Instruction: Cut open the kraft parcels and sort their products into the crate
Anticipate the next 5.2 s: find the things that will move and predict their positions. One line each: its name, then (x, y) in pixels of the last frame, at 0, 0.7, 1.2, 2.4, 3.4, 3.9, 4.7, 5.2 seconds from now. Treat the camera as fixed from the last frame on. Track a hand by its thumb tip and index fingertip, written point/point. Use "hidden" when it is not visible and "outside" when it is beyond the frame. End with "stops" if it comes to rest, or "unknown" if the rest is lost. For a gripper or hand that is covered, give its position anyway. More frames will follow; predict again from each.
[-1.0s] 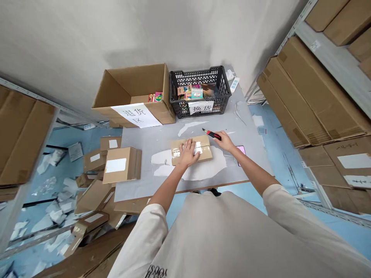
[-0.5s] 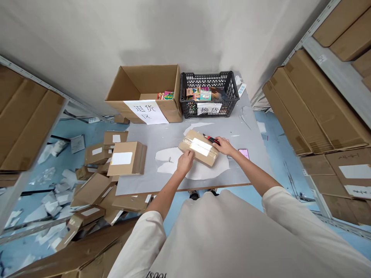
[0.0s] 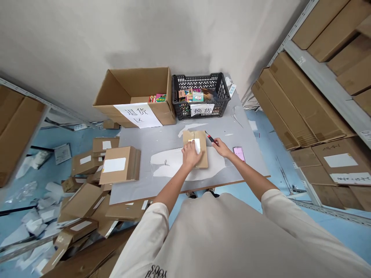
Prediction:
small taped kraft parcel: (195, 149) (187, 151) (187, 151) (187, 151) (188, 152) (188, 151) (197, 157) (195, 147)
red and black utility knife: (212, 139) (212, 151) (215, 145) (214, 150) (212, 150) (217, 145) stops
left hand: (201, 150)/(193, 141) (198, 160)/(202, 145) (197, 161)/(201, 149) (195, 148)/(197, 138) (196, 148)/(197, 140) (193, 152)/(191, 142) (185, 152)/(178, 146) (185, 162)/(181, 156)
right hand: (210, 143)/(212, 143) (210, 148)/(210, 152) (216, 148)/(216, 148) (216, 153)/(212, 148) (214, 152)/(211, 147) (217, 149)/(216, 145) (216, 144)/(217, 144) unknown

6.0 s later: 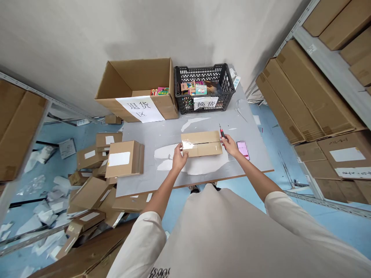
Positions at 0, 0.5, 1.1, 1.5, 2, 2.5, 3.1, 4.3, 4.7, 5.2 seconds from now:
red and black utility knife: (223, 134) (200, 141) (193, 142) (196, 142) (207, 140) (228, 138) (230, 138) (228, 143) (228, 144) (230, 139)
left hand: (186, 152)/(182, 143) (187, 154)/(191, 148) (188, 154)/(191, 148) (187, 154)/(191, 148) (188, 154)/(190, 147) (189, 152)/(189, 145) (209, 153)/(210, 141) (207, 155)/(209, 144) (207, 155)/(208, 143) (206, 142)/(207, 135)
right hand: (222, 137)/(221, 136) (201, 142)/(199, 142) (195, 142)/(195, 141) (197, 142)/(197, 143) (208, 141)/(209, 143) (231, 139)/(230, 141) (231, 139)/(230, 141) (230, 145)/(226, 146) (227, 147)/(226, 148) (231, 140)/(230, 142)

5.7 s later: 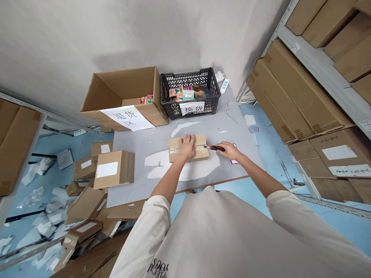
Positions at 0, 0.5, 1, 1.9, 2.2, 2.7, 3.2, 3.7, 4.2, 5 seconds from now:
small taped kraft parcel: (188, 148) (188, 148) (189, 149) (187, 150) (183, 152) (183, 153) (178, 153) stops
red and black utility knife: (216, 148) (214, 147) (218, 137) (198, 143) (195, 148) (201, 140) (202, 149) (204, 146) (200, 144) (205, 146)
left hand: (194, 146)/(194, 136) (194, 145)/(194, 137) (194, 147)/(193, 137) (175, 152)/(175, 147) (181, 149)/(178, 143) (192, 162)/(191, 145) (189, 162)/(189, 149) (188, 163)/(188, 151) (188, 163)/(188, 151) (182, 149)/(183, 140)
right hand: (218, 151)/(214, 147) (215, 149)/(212, 145) (219, 140)/(218, 135) (199, 148)/(200, 144) (196, 152)/(197, 150) (201, 144)/(203, 142) (200, 150)/(202, 150) (205, 148)/(205, 148) (203, 144)/(202, 145) (207, 145)/(207, 147)

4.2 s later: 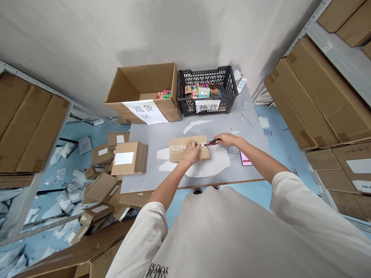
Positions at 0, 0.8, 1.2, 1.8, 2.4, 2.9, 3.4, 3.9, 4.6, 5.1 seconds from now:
red and black utility knife: (213, 142) (218, 144) (215, 148) (214, 147) (225, 141) (227, 147) (228, 152) (228, 159) stops
left hand: (199, 160)/(200, 148) (195, 145)/(195, 137) (197, 147)/(197, 135) (197, 146)/(197, 135) (197, 147)/(196, 136) (175, 153)/(173, 146) (175, 153)/(171, 145) (178, 155)/(172, 147) (181, 166)/(185, 158) (178, 164)/(171, 146)
right hand: (216, 143)/(214, 143) (220, 144)/(219, 146) (218, 151)/(215, 147) (216, 150)/(213, 145) (225, 145)/(224, 139) (228, 151)/(228, 150) (220, 145)/(219, 142) (203, 137)/(202, 130) (197, 147)/(198, 134) (199, 147)/(198, 134)

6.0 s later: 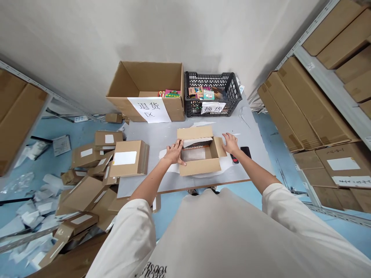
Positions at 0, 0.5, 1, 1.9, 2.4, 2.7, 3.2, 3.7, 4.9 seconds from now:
small taped kraft parcel: (198, 151) (199, 150) (200, 151) (202, 150) (192, 148) (193, 150) (197, 149) (199, 150) (167, 133)
black and orange product packet: (198, 144) (194, 146) (196, 144) (241, 128) (234, 147) stops
translucent white wrapping sheet: (194, 142) (193, 143) (194, 143) (218, 119) (218, 140) (217, 139) (218, 138) (223, 140) (223, 140)
left hand: (185, 165)/(184, 141) (186, 165)/(184, 141) (187, 163)/(184, 139) (183, 155)/(182, 140) (178, 148)/(172, 141) (174, 145)/(169, 139) (181, 154)/(169, 143) (190, 160)/(187, 148) (169, 148)/(170, 138)
right hand: (223, 143)/(222, 134) (203, 142)/(201, 140) (206, 141)/(205, 140) (249, 132)/(250, 135) (240, 150)/(240, 152) (241, 152)/(241, 152) (237, 148)/(238, 146) (215, 147)/(212, 151) (182, 133)/(183, 129)

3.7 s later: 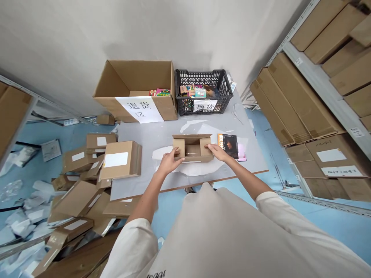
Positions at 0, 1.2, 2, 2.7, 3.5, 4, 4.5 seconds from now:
small taped kraft parcel: (192, 148) (159, 133) stops
black and orange product packet: (228, 145) (228, 145) (226, 146) (225, 146) (221, 145) (207, 151) (210, 148)
left hand: (183, 159)/(179, 147) (162, 148)/(162, 138) (199, 147)/(201, 140) (219, 155)/(218, 149) (218, 149)/(216, 149) (202, 156)/(200, 155) (205, 154)/(205, 153)
right hand: (208, 145)/(205, 149) (175, 132)/(176, 129) unknown

